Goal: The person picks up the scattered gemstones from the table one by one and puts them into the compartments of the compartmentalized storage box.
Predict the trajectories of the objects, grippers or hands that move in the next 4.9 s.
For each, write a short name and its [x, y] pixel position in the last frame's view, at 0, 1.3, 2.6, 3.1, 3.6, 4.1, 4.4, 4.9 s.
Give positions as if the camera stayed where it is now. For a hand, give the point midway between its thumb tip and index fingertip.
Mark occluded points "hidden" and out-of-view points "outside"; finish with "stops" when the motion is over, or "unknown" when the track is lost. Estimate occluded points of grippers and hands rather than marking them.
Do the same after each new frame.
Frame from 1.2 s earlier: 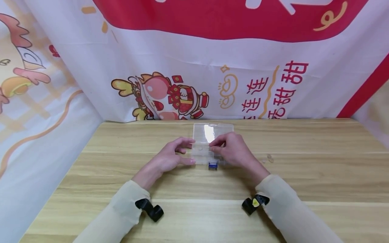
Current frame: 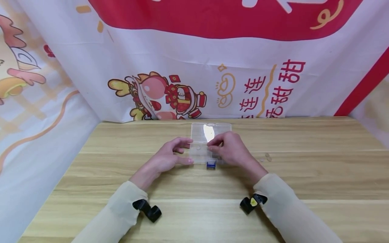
small dark gemstone: [267, 155] [267, 155] [267, 155] [267, 155] [268, 155] [260, 150] [252, 147] [243, 148]
right hand: [205, 148] [228, 132] [260, 148] [263, 152] [262, 154] [257, 150] [250, 146] [241, 148]

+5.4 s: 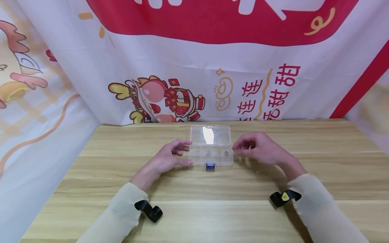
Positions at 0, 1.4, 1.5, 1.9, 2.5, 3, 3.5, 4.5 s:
small dark gemstone: [235, 151] [227, 155] stops
right hand: [232, 151] [226, 155] stops

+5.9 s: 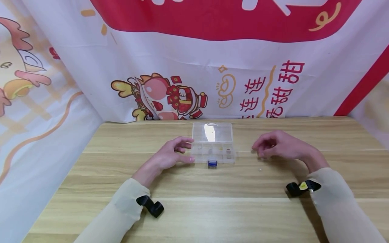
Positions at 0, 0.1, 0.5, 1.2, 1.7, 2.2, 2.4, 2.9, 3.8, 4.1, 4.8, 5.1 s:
small shiny gemstone: hidden hidden hidden [268, 159] [267, 159] [260, 154] [256, 151] [248, 147] [232, 146] [230, 144] [224, 146] [223, 147]
right hand: [253, 152] [254, 151] [259, 144] [263, 158] [263, 159] [258, 154] [254, 152] [245, 147] [230, 146] [227, 144] [221, 146] [221, 147]

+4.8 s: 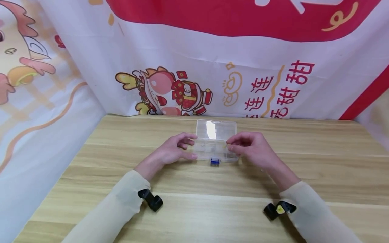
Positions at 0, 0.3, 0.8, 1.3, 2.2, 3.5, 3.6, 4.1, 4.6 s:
small shiny gemstone: [227, 144] [227, 145] [226, 149] [224, 151] [224, 152] [221, 155] stops
right hand: [225, 145] [224, 146] [223, 150] [222, 152] [222, 153] [222, 153] [222, 152] [235, 148] [253, 152]

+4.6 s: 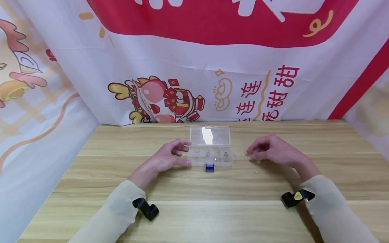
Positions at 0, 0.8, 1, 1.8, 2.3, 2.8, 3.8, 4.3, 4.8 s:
tiny clear gemstone: hidden [257, 162] [255, 161] [241, 149] [232, 146] [226, 145] [222, 146] [218, 148] [209, 153]
right hand: [246, 155] [254, 162] [252, 161] [238, 150] [229, 147] [224, 146] [220, 147] [216, 149] [208, 154]

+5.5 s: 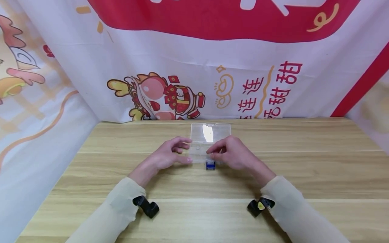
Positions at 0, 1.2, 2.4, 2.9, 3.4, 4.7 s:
tiny white gemstone: [257, 171] [257, 171] [257, 171] [257, 171] [257, 171] [247, 155]
right hand: [206, 155] [205, 156] [217, 149] [237, 153] [251, 164] [244, 154]

